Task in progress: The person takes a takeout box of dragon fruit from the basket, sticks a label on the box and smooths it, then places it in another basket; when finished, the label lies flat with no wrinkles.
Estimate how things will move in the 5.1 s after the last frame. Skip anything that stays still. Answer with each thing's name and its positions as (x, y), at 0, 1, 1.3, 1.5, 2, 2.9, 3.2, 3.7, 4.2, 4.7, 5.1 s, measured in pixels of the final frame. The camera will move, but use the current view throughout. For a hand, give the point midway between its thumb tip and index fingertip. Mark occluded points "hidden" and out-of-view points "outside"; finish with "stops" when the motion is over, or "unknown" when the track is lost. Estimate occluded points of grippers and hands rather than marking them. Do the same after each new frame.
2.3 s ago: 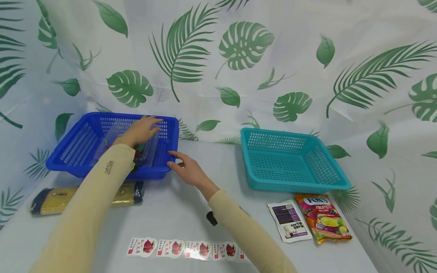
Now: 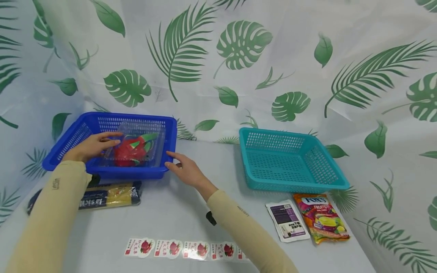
clear plastic box of dragon fruit: (132, 146) (133, 146) (134, 146) (134, 145) (135, 140) (168, 126) (177, 129) (188, 135) (196, 140) (203, 148) (206, 153)
left hand: (130, 138) (131, 139) (130, 139) (131, 138) (130, 128) (164, 112) (173, 116) (184, 124) (193, 128) (199, 136) (201, 141)
right hand: (174, 157) (174, 157) (174, 157) (174, 158) (175, 157) (198, 120) (207, 122) (215, 127) (222, 132) (228, 138) (230, 143)

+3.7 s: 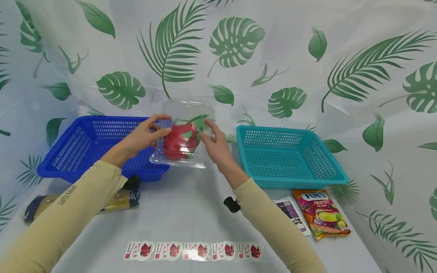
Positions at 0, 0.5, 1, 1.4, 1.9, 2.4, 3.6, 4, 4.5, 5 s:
clear plastic box of dragon fruit: (182, 136) (191, 141) (198, 148) (202, 153) (205, 159) stops
left hand: (179, 124) (188, 128) (194, 136) (197, 141) (199, 149) (197, 153) stops
right hand: (211, 126) (218, 132) (224, 137) (226, 142) (228, 148) (226, 152) stops

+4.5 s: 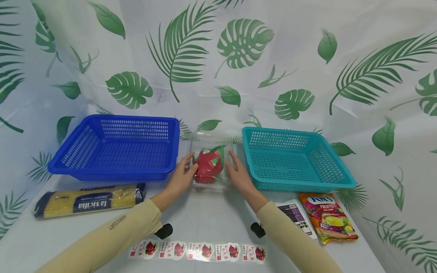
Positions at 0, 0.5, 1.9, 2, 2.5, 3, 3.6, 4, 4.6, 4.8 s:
left hand: (203, 158) (202, 156) (200, 157) (200, 157) (200, 157) (200, 158) (199, 158) (197, 163) (203, 207) (214, 227)

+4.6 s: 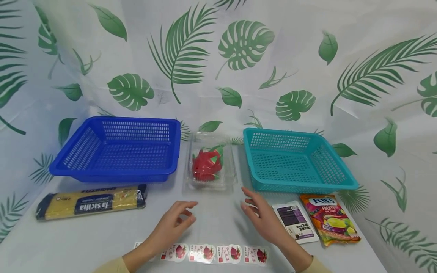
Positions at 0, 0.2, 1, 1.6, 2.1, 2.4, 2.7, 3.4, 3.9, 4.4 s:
left hand: (204, 208) (215, 229) (236, 251) (248, 255) stops
right hand: (249, 195) (257, 215) (263, 253) (264, 256) (262, 254) (262, 255) (263, 258) (267, 256) (269, 251) (268, 251)

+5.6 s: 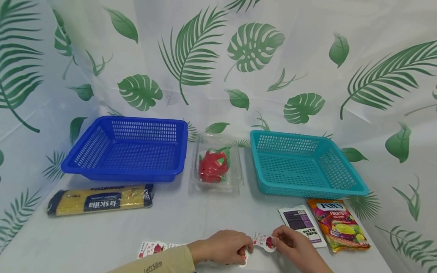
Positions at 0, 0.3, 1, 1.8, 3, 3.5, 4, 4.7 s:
red and white dragon fruit label: (266, 242) (264, 215) (252, 191) (254, 179) (236, 168) (228, 158) (223, 154) (221, 152)
left hand: (255, 258) (260, 244) (253, 185) (251, 183) (242, 167) (233, 157) (228, 151) (226, 150)
right hand: (277, 237) (277, 213) (266, 191) (265, 172) (247, 166) (238, 155) (233, 152) (232, 151)

